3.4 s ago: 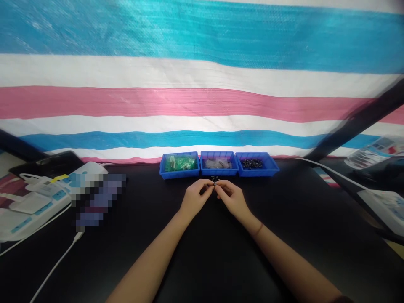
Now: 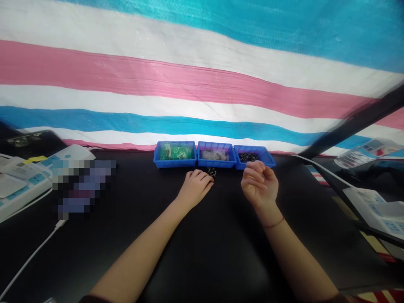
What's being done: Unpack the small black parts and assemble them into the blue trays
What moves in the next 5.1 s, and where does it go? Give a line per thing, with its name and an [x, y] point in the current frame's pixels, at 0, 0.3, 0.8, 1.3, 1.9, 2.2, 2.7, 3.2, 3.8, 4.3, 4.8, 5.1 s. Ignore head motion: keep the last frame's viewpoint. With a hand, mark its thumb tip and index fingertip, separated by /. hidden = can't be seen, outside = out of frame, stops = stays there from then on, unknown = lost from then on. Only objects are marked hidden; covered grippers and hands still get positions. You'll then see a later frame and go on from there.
small black part: hidden [212, 177] [213, 177] [212, 177] [211, 175] [211, 179] [214, 178] [249, 158] hidden hidden hidden hidden
left hand: [212, 182]/[213, 182] [211, 180]/[213, 176] [210, 180]/[215, 174] [209, 180]/[214, 173] [209, 177]/[212, 174] [210, 180]/[217, 176] [211, 180]/[215, 178] [208, 179]/[210, 170] [207, 179]/[208, 174] [211, 179]/[212, 176] stops
right hand: [264, 167]/[267, 170] [224, 171]/[221, 174] [214, 180]/[213, 176] [214, 182]/[213, 180] [214, 181]/[213, 176] [213, 182]/[213, 177] [216, 179]/[214, 175] [252, 160]/[254, 156] [218, 179]/[215, 178] stops

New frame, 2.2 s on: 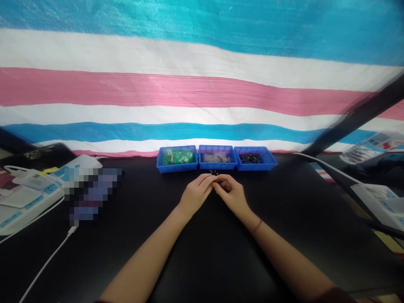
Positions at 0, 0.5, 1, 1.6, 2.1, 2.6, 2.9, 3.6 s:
small black part: [213, 182] [216, 181] [250, 160] hidden hidden hidden hidden hidden
left hand: [212, 183]/[219, 179] [213, 183]/[216, 181] [210, 182]/[212, 173] [209, 182]/[211, 177] [213, 182]/[214, 179] [214, 183]/[217, 177] [212, 181]/[215, 179] [213, 183]/[216, 181]
right hand: [215, 184]/[215, 180] [218, 182]/[215, 178] [252, 161]/[255, 157] [220, 182]/[217, 181] [217, 181]/[217, 179] [217, 180]/[214, 178] [217, 181]/[215, 179] [215, 183]/[212, 177]

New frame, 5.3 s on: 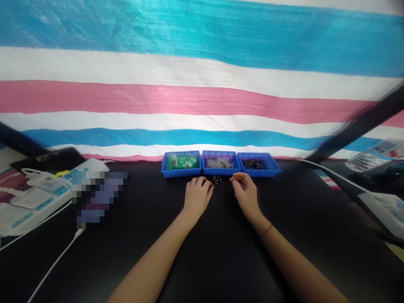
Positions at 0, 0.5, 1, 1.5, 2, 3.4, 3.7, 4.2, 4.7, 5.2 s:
left hand: [212, 187]/[212, 186] [215, 187]/[218, 185] [216, 188]/[219, 185] [216, 189]/[218, 180] [215, 191]/[220, 185] stops
right hand: [233, 180]/[233, 176] [221, 187]/[217, 185] [220, 189]/[220, 185] [221, 187]/[219, 184] [220, 189]/[219, 183] [226, 186]/[217, 180] [227, 185]/[219, 182] [222, 187]/[220, 185] [220, 187]/[216, 188] [221, 188]/[221, 186]

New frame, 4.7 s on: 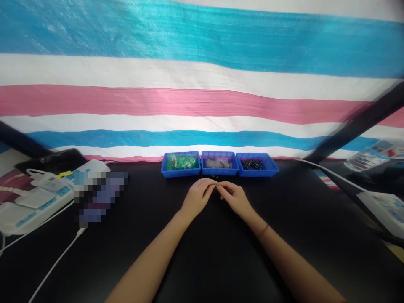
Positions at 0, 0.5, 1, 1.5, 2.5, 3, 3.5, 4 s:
right hand: [219, 187]/[215, 188] [219, 188]/[219, 185] [219, 189]/[218, 187] [219, 188]/[218, 182] [234, 179]/[234, 174] [219, 190]/[216, 187] stops

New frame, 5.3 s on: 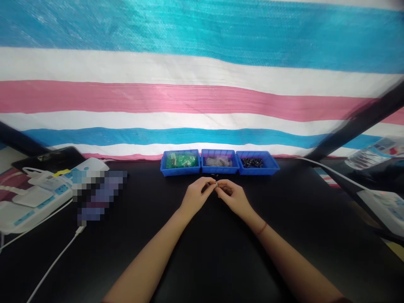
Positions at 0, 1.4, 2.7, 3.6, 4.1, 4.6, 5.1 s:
right hand: [217, 189]/[214, 185] [222, 186]/[215, 182] [220, 187]/[217, 187] [219, 188]/[216, 183] [227, 182]/[225, 180] [222, 183]/[218, 182] [220, 189]/[216, 188]

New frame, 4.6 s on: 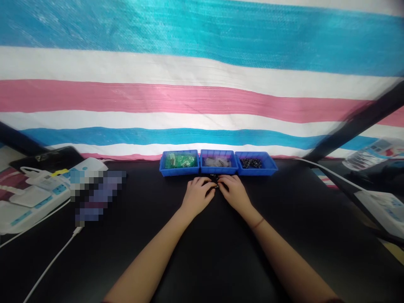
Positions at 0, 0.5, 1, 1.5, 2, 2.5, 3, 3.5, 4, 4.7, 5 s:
small black part: [217, 187] [216, 187] [215, 186] [216, 185] [216, 184] [215, 183] [232, 172] hidden hidden hidden hidden
left hand: [214, 190]/[216, 186] [214, 189]/[215, 187] [214, 186]/[217, 184] [213, 185]/[217, 181] [213, 187]/[215, 182] [212, 186]/[215, 182] [210, 184]/[215, 177] [211, 187]/[216, 177] [208, 184]/[211, 183] [215, 190]/[219, 185] [215, 191]/[220, 185]
right hand: [221, 183]/[217, 182] [219, 189]/[215, 188] [217, 188]/[217, 186] [218, 187]/[216, 182] [218, 187]/[216, 186] [218, 187]/[215, 184] [232, 174]/[234, 172] [246, 170]/[246, 165] [224, 183]/[220, 181] [219, 188]/[216, 187] [219, 187]/[216, 187]

